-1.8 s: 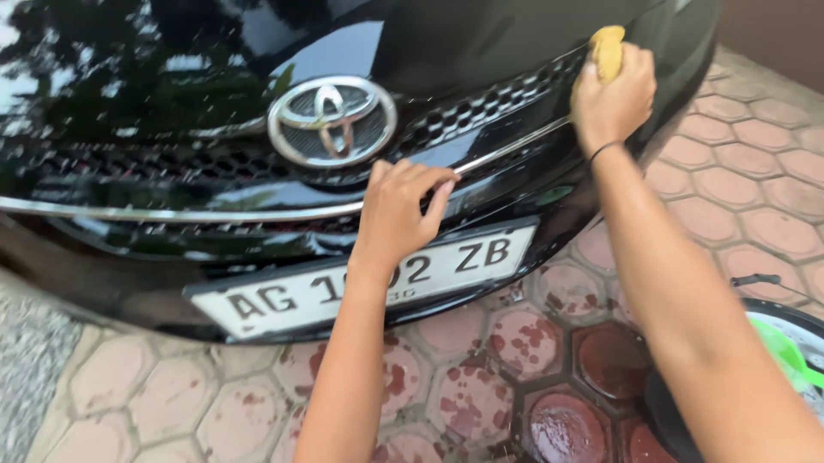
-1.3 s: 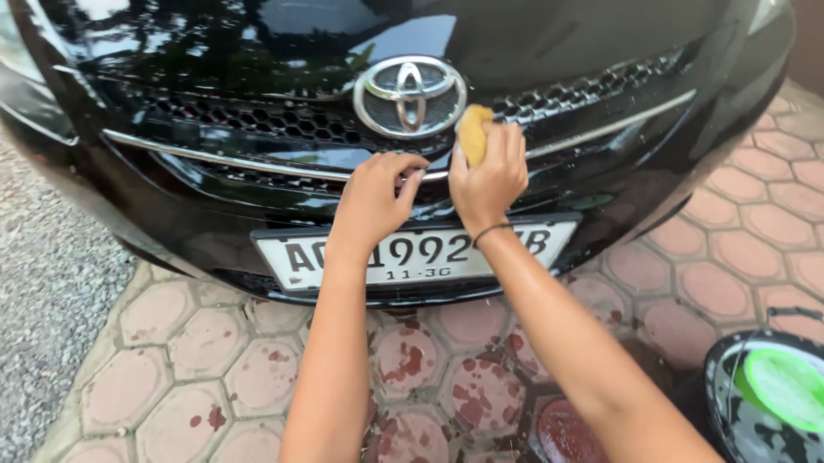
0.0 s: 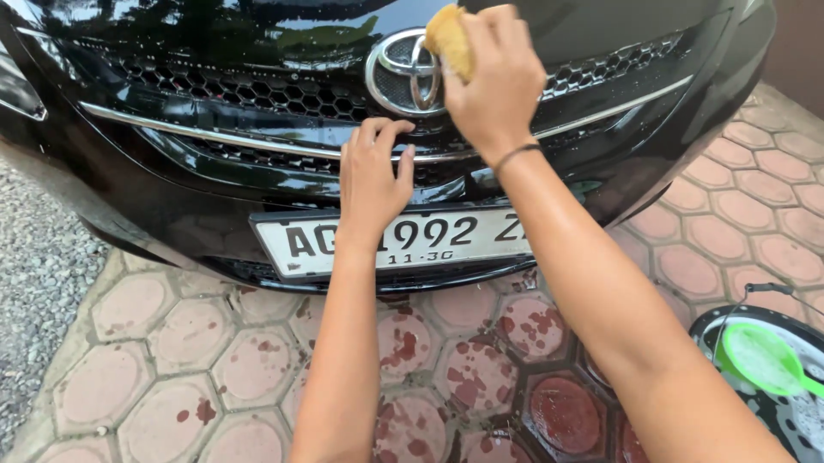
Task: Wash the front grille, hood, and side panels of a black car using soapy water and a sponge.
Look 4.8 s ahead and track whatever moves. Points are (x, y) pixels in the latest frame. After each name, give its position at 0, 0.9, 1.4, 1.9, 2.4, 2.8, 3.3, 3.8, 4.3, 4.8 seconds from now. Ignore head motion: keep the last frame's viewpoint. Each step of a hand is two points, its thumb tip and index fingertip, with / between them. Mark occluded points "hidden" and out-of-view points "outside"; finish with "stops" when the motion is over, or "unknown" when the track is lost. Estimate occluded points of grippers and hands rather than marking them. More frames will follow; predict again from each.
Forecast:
yellow sponge: (449, 41) (411, 99) (357, 102) (302, 92) (438, 125) (419, 86) (276, 64) (202, 35) (230, 67) (328, 96)
left hand: (411, 150)/(408, 128) (383, 141)/(378, 120) (350, 144)/(338, 121) (314, 143)/(293, 116) (415, 150)/(413, 124) (401, 121)/(373, 74) (272, 136)/(246, 106) (220, 151)/(179, 126) (241, 155)/(217, 133) (255, 157)/(232, 139)
right hand: (446, 56)/(462, 18) (415, 113)/(416, 76) (371, 108)/(360, 88) (304, 102)/(297, 87) (465, 129)/(451, 113) (421, 79)/(430, 69) (289, 105)/(253, 69) (141, 73)/(99, 59) (243, 85)/(232, 69) (336, 131)/(330, 90)

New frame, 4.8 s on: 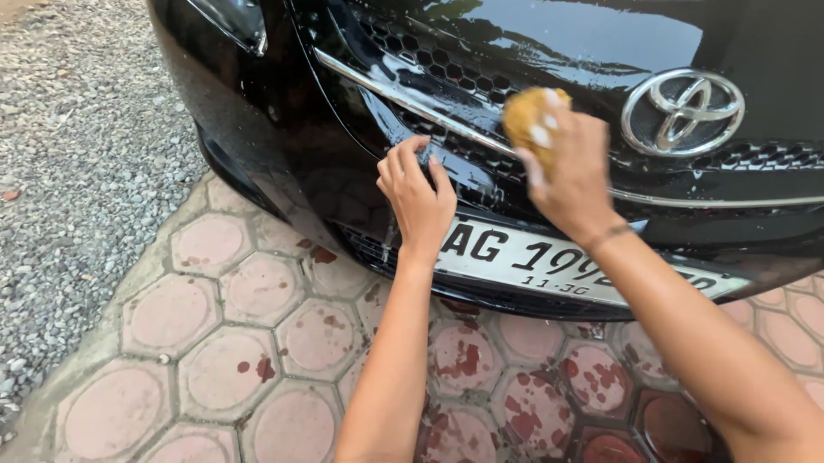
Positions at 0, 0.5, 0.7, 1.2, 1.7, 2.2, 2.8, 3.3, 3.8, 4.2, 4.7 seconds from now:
yellow sponge: (533, 125) (326, 23) (337, 49) (420, 146) (391, 133) (484, 175) (610, 217) (780, 256) outside (822, 330) outside
left hand: (435, 160)/(424, 139) (445, 166)/(420, 146) (397, 171)/(390, 162) (409, 165)/(403, 156) (403, 161)/(384, 143) (463, 180)/(459, 187) (598, 225)/(580, 229) (641, 164)/(629, 167) (662, 195)/(651, 197) (763, 284)/(757, 283) (757, 368)/(759, 366)
right hand: (521, 157)/(543, 120) (325, 46)/outside (364, 83)/(334, 45) (432, 169)/(419, 144) (402, 154)/(393, 130) (501, 206)/(488, 191) (624, 243)/(609, 235) (777, 272)/(808, 249) outside outside/(814, 306) outside

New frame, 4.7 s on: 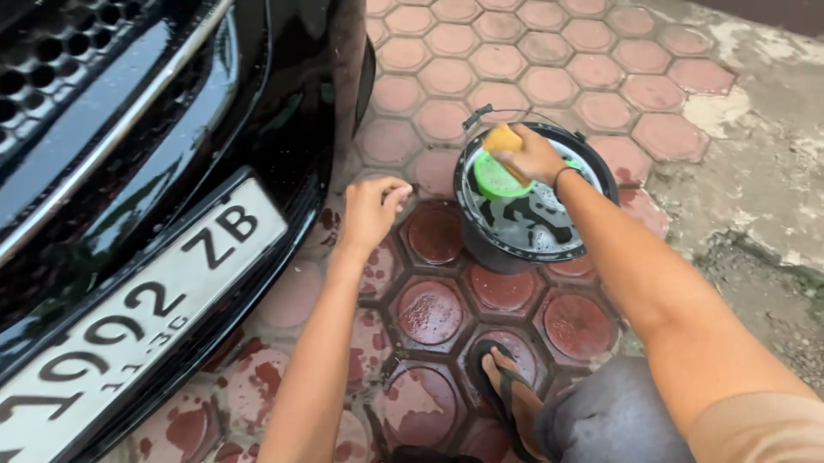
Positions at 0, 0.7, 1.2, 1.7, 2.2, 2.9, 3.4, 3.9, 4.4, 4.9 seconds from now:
yellow sponge: (503, 145) (525, 174) (563, 154) (530, 102) (401, 119) (377, 22) outside outside outside outside
left hand: (406, 190)/(407, 186) (554, 228)/(555, 226) (565, 214)/(562, 214) (512, 146)/(504, 145) (427, 194)/(410, 182) (418, 166)/(408, 150) (396, 92)/(394, 70) (397, 47)/(394, 23) (400, 42)/(393, 17) (413, 105)/(411, 97)
right hand: (494, 152)/(503, 132) (533, 185)/(524, 162) (553, 143)/(545, 152) (544, 78)/(500, 97) (396, 106)/(406, 97) (370, 27)/(379, 18) outside outside outside outside

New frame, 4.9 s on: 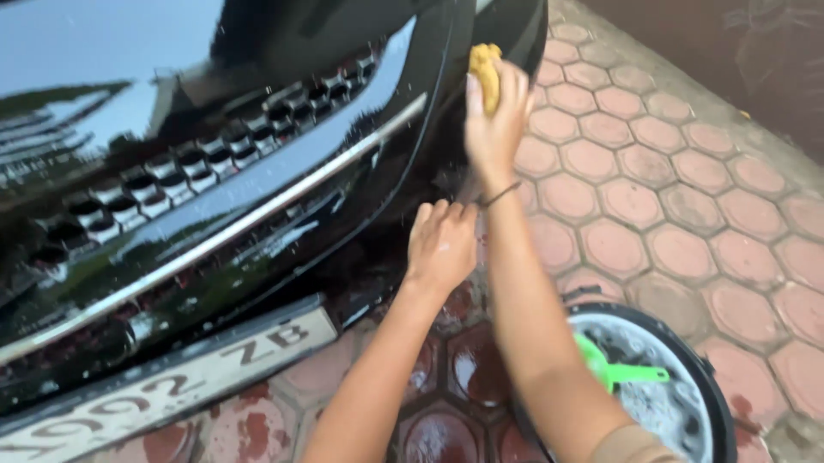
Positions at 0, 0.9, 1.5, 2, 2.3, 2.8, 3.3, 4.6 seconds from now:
yellow sponge: (485, 75) (515, 150) (551, 59) (483, 186) (455, 210) (396, 179) (401, 218) (331, 281)
left hand: (467, 233)/(469, 223) (449, 257)/(455, 245) (467, 241)/(477, 219) (448, 257)/(449, 247) (409, 329)/(415, 318) (313, 353)/(323, 338) (256, 346)/(268, 324) (211, 400)/(217, 376)
right hand: (466, 90)/(487, 68) (508, 148)/(521, 142) (542, 50)/(550, 42) (477, 186)/(480, 181) (448, 206)/(460, 203) (363, 194)/(402, 182) (377, 227)/(412, 215) (316, 284)/(347, 275)

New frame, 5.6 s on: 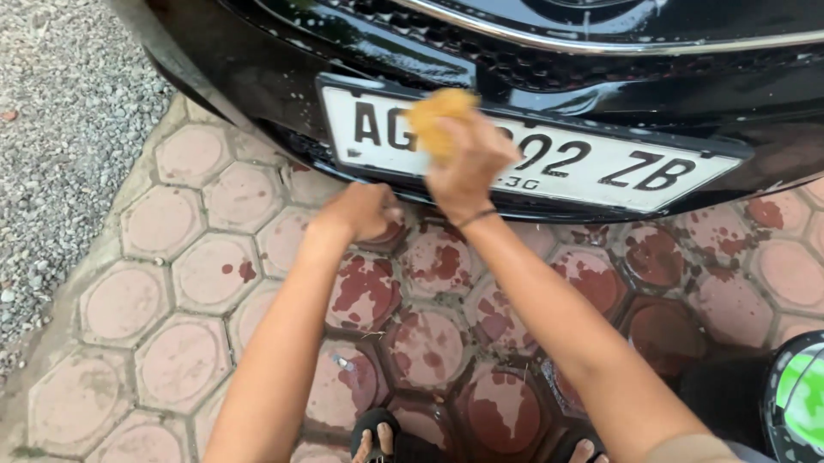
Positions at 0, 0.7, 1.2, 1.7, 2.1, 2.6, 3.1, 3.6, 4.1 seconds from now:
yellow sponge: (440, 121) (400, 191) (565, 257) (549, 236) (496, 239) (599, 237) outside (789, 408) outside
left hand: (392, 210)/(386, 201) (414, 284)/(402, 279) (471, 283)/(474, 269) (476, 281)/(478, 259) (453, 282)/(453, 269) (544, 278)/(556, 265) (579, 284)/(589, 285) (578, 301)/(589, 299) (556, 297)/(566, 295)
right hand: (426, 134)/(442, 114) (409, 198)/(386, 187) (577, 267)/(570, 251) (561, 230)/(564, 231) (495, 251)/(507, 236) (611, 247)/(611, 230) outside/(811, 313) (777, 421)/(815, 401) (812, 454)/(809, 451)

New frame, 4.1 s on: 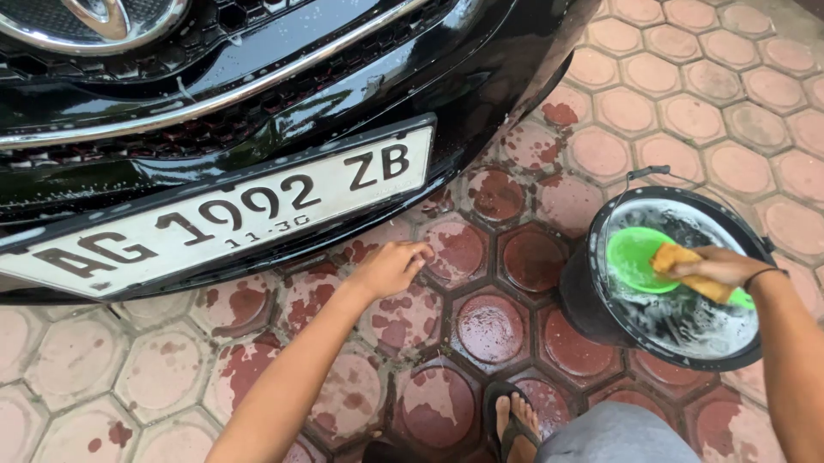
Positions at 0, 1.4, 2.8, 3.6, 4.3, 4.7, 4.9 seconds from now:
yellow sponge: (690, 271) (639, 290) (721, 336) (582, 230) outside hidden hidden
green plastic water dipper: (642, 258) (646, 256) (711, 273) (617, 224) hidden hidden hidden
left hand: (421, 261)/(429, 254) (613, 275)/(624, 282) (648, 291)/(633, 290) (574, 255)/(566, 274) outside unknown
right hand: (670, 271)/(671, 268) (637, 287)/(639, 272) (747, 328)/(715, 317) (580, 254)/(570, 231) outside unknown

